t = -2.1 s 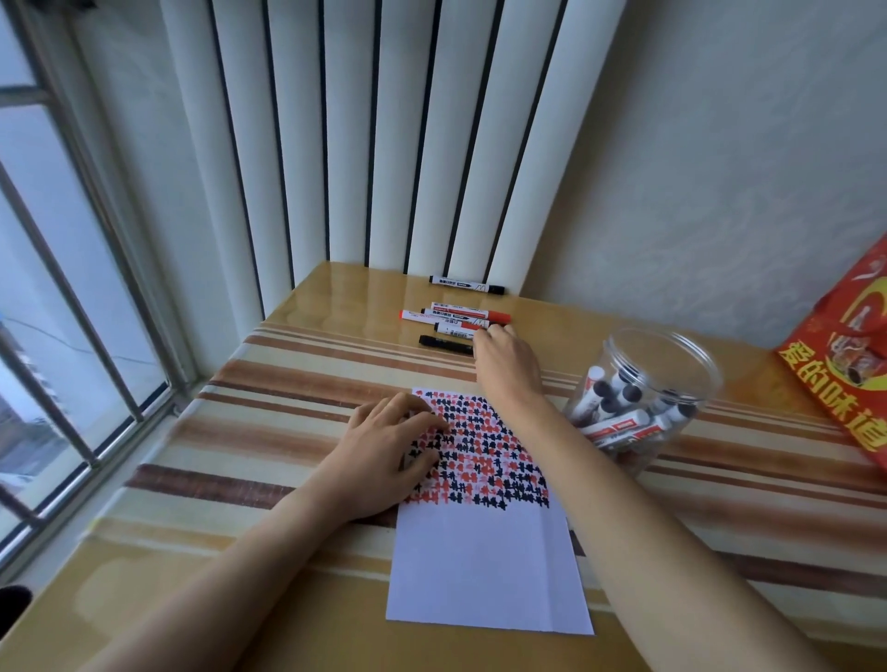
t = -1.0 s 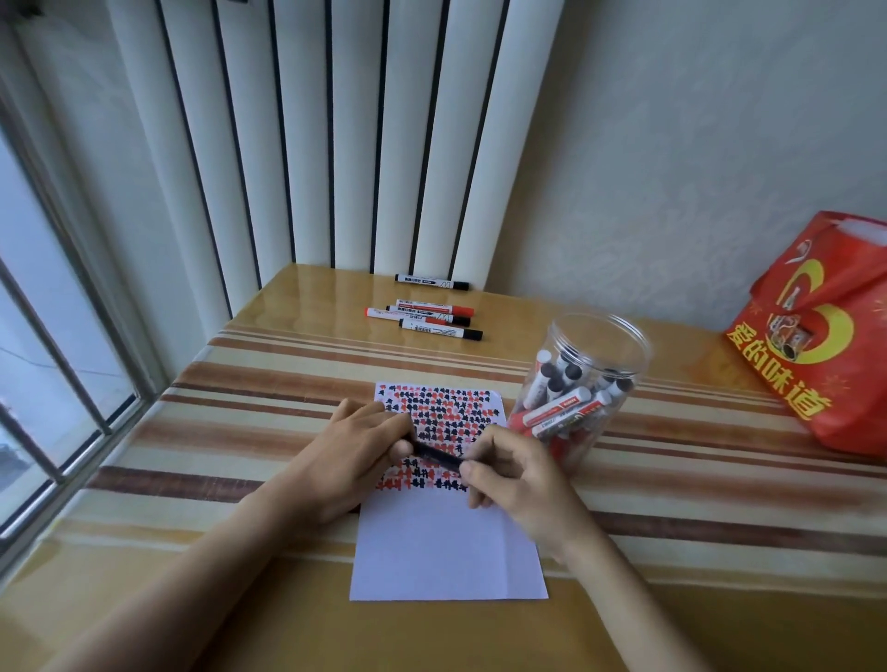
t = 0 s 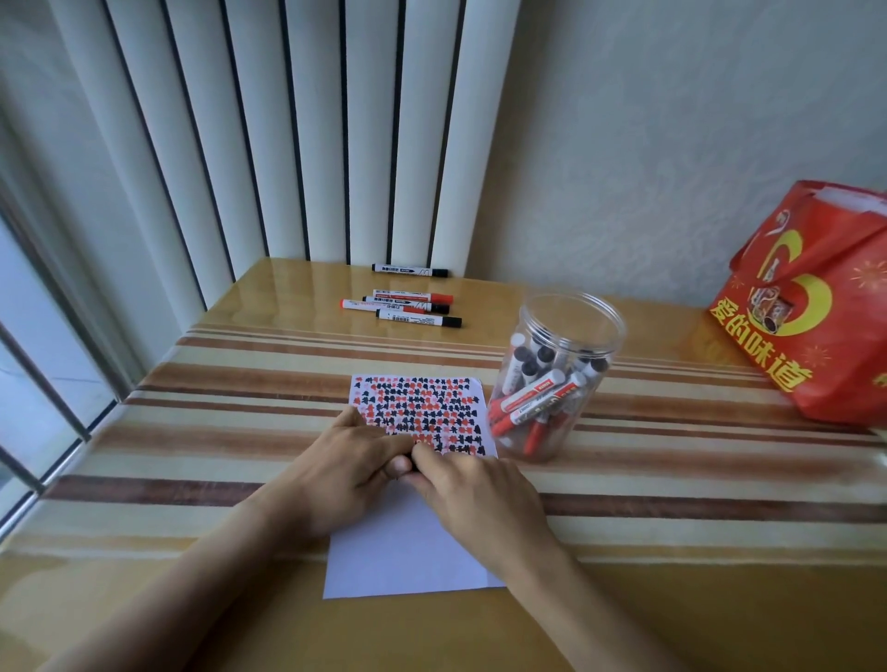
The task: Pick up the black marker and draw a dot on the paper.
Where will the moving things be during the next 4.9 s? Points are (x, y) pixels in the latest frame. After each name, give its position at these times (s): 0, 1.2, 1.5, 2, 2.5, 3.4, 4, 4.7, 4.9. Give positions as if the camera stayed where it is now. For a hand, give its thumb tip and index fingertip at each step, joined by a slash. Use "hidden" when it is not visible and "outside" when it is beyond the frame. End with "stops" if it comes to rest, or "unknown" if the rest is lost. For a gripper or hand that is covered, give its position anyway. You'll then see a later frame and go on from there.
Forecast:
all-black marker: hidden (514, 424) (519, 455) (514, 452) (516, 452) (516, 444) (470, 455) (429, 460) (425, 457)
slim black marker cap: hidden (377, 424) (379, 424) (379, 424) (379, 424) (374, 423) (392, 435) (386, 448) (380, 445)
left hand: (413, 449)/(400, 469) (374, 444)/(375, 387) (372, 440)/(374, 387) (371, 437)/(374, 388) (369, 436)/(374, 389) (365, 433)/(374, 410) (384, 442)/(394, 426) (387, 451)/(396, 440) (381, 452)/(389, 438)
right hand: (404, 477)/(422, 468) (460, 437)/(465, 442) (468, 452)/(481, 461) (465, 457)/(478, 467) (467, 457)/(478, 467) (464, 447)/(473, 452) (443, 448)/(450, 451) (431, 471)/(433, 456) (423, 467)/(431, 456)

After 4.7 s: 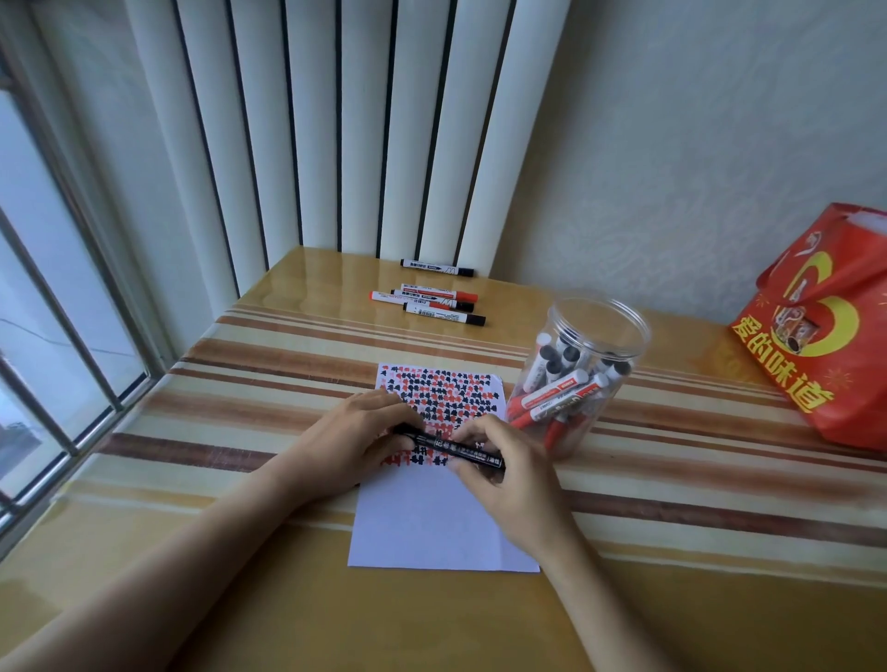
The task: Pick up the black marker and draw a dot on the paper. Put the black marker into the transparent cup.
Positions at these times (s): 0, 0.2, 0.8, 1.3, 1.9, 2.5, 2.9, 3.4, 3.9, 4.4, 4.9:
all-black marker: (450, 448) (446, 445) (440, 436) (636, 295) hidden hidden hidden hidden hidden hidden hidden
white-barrel black marker: (445, 313) (445, 313) (445, 313) (445, 313) (445, 313) (445, 313) (428, 324) (451, 385) (447, 436) (457, 436) (498, 448)
slim black marker cap: (410, 432) (405, 429) (403, 420) (587, 295) hidden hidden hidden hidden hidden hidden hidden
black marker cap: (475, 320) (475, 320) (475, 320) (475, 320) (475, 320) (451, 351) (432, 375) (405, 410) (423, 430) (402, 396) (412, 399)
left hand: (411, 435)/(420, 426) (405, 436)/(414, 423) (402, 425)/(412, 417) (401, 414)/(412, 384) (398, 415)/(410, 386) (401, 412)/(411, 382) (402, 411)/(412, 381) (414, 415)/(421, 401) (427, 427)/(432, 425) (400, 397)/(410, 384) (411, 413)/(401, 364)
right hand: (452, 458)/(455, 443) (445, 453)/(453, 444) (451, 425)/(458, 437) (661, 298)/(676, 267) (601, 308)/(593, 313) (468, 336)/(458, 300) (465, 319)/(467, 310) (428, 408)/(428, 412) (438, 443)/(442, 430) (443, 438)/(457, 440) (492, 420)/(489, 404)

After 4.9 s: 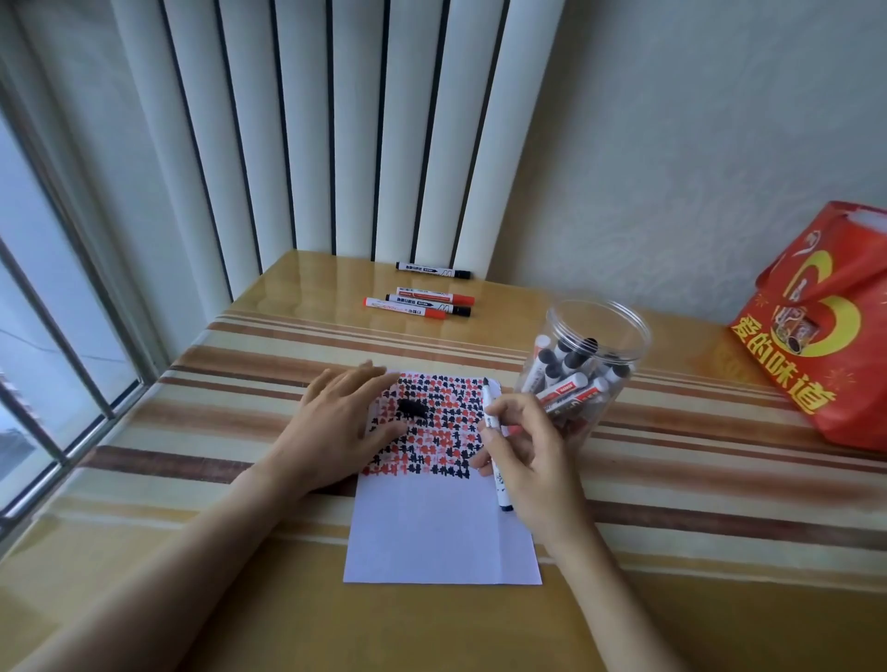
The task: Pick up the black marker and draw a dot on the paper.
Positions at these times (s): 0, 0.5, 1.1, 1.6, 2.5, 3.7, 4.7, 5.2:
white-barrel black marker: (498, 457) (533, 440) (542, 449) (530, 451) (534, 451) (488, 456) (452, 453) (550, 338)
black marker cap: (412, 409) (412, 409) (412, 409) (412, 409) (412, 409) (423, 438) (404, 442) (484, 351)
left hand: (407, 421)/(398, 370) (394, 435)/(390, 377) (388, 434)/(394, 383) (394, 439)/(393, 383) (394, 438)/(393, 382) (414, 441)/(423, 430) (405, 447)/(416, 429) (394, 410)/(406, 392)
right hand: (491, 427)/(488, 411) (486, 430)/(492, 440) (484, 444)/(499, 453) (480, 455)/(496, 463) (485, 455)/(499, 464) (454, 442)/(458, 439) (435, 452)/(455, 458) (577, 323)/(580, 318)

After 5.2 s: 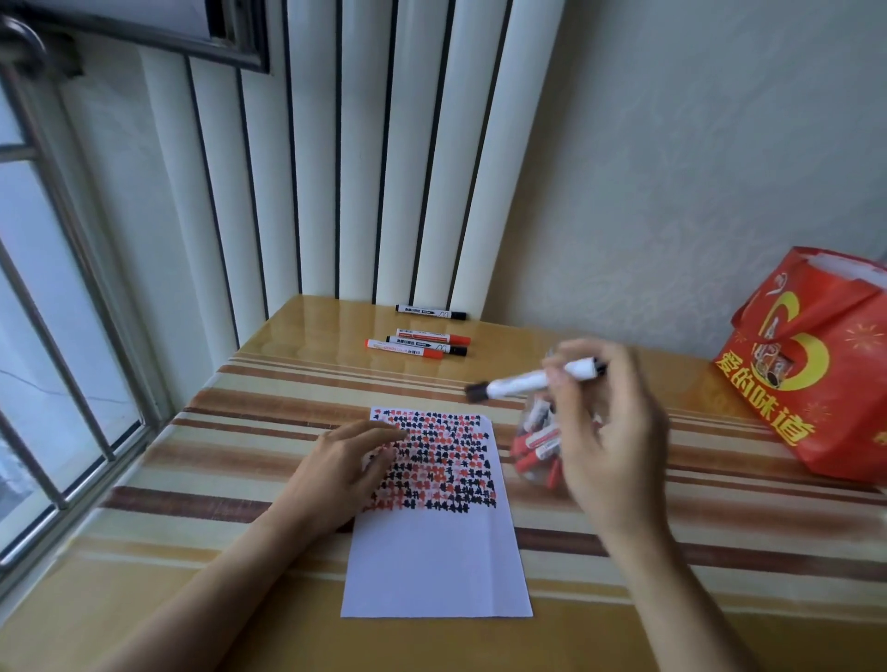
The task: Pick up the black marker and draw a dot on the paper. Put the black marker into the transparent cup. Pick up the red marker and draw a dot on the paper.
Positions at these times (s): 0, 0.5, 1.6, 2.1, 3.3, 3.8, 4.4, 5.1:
white-barrel red marker: (405, 348) (405, 348) (395, 352) (449, 414) (438, 477) (453, 480) (492, 474) (524, 474)
red marker cap: (432, 353) (432, 353) hidden (402, 434) (437, 467) (430, 444) (403, 429) (398, 407)
left hand: (394, 447)/(406, 430) (392, 468)/(402, 431) (385, 438)/(391, 409) (405, 439)/(412, 439) (419, 471)/(421, 470) (411, 450)/(412, 443) (398, 450)/(402, 402) (386, 452)/(382, 410)
right hand: (558, 367)/(561, 361) (578, 343)/(575, 373) (426, 353)/(429, 345) (416, 438)/(415, 442) (433, 485)/(449, 499) (448, 473)/(475, 511) (497, 453)/(480, 439) (477, 481)/(488, 489)

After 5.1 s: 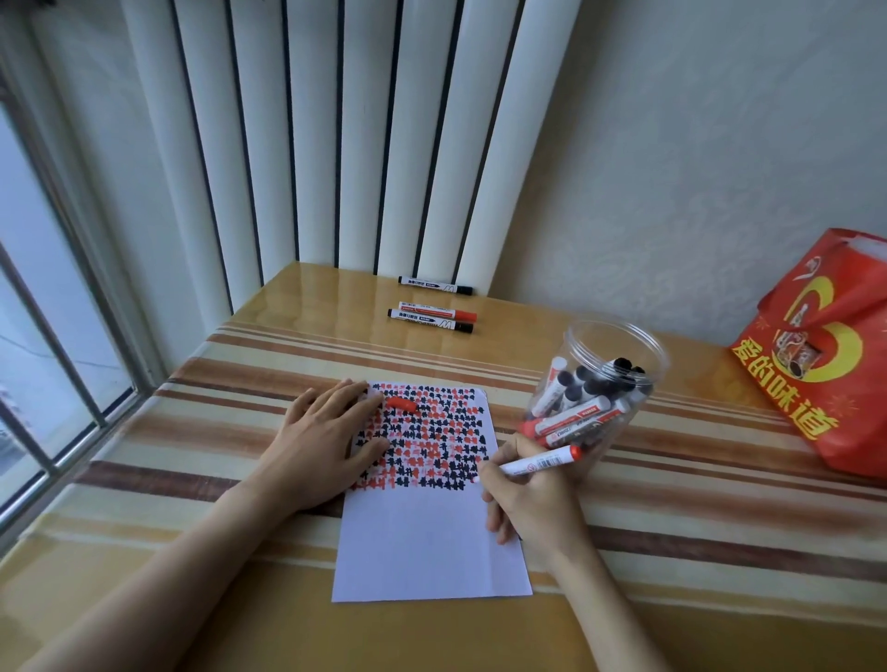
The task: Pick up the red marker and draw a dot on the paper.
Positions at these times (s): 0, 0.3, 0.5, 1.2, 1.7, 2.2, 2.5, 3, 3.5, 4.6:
white-barrel red marker: (535, 463) (530, 463) (533, 461) (532, 461) (534, 458) (518, 465) (517, 464) (492, 478) (472, 467) (462, 426)
red marker cap: (399, 403) (399, 403) (399, 403) (399, 403) (399, 403) (438, 363) (447, 375) (417, 464) (411, 470) hidden
left hand: (386, 434)/(383, 388) (386, 435)/(382, 388) (386, 435)/(382, 389) (386, 435)/(383, 388) (389, 433)/(384, 388) (423, 373)/(426, 350) (420, 386)/(426, 377) (399, 452)/(412, 445) (412, 462)/(429, 440) (426, 462)/(410, 462)
right hand: (482, 467)/(494, 477) (479, 467)/(490, 479) (483, 467)/(493, 477) (482, 470)/(494, 481) (485, 464)/(495, 475) (475, 455)/(479, 458) (488, 450)/(491, 453) (459, 465)/(467, 467) (478, 456)/(455, 456) (487, 414)/(486, 404)

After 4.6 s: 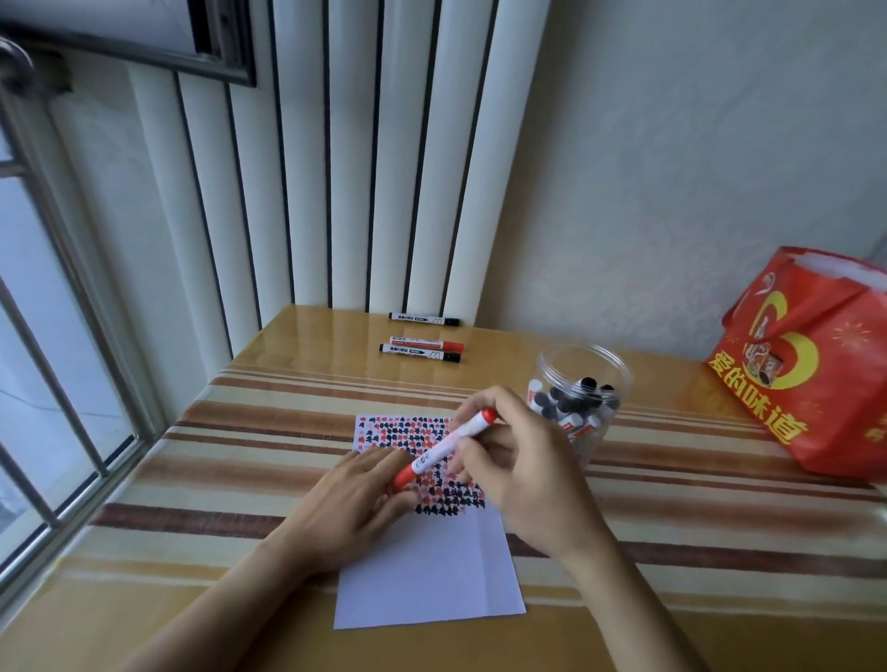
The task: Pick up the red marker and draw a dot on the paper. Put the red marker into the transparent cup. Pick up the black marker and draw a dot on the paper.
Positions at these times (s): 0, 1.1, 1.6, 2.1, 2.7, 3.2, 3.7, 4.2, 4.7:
white-barrel red marker: (445, 448) (559, 371) stops
white-barrel black marker: (420, 352) (420, 352) (410, 360) (454, 441) (432, 488) (454, 463) (481, 482) (529, 481) (525, 480)
black marker cap: (452, 356) hidden hidden (397, 449) (423, 485) (386, 455) (380, 463) stops
left hand: (417, 485)/(403, 487) (387, 457)/(394, 438) (384, 456)/(392, 438) (396, 447)/(405, 441) (403, 484)/(407, 493) (388, 460)/(391, 458) (377, 467)/(388, 445) (397, 473)/(395, 432) (397, 473)/(398, 441)
right hand: (467, 435)/(465, 426) (433, 360)/(427, 356) (445, 355)/(443, 361) (415, 447)/(419, 450) (406, 498)/(426, 495) (455, 457)/(472, 494) (474, 473)/(457, 441) (473, 476)/(486, 487) (471, 484)/(486, 496)

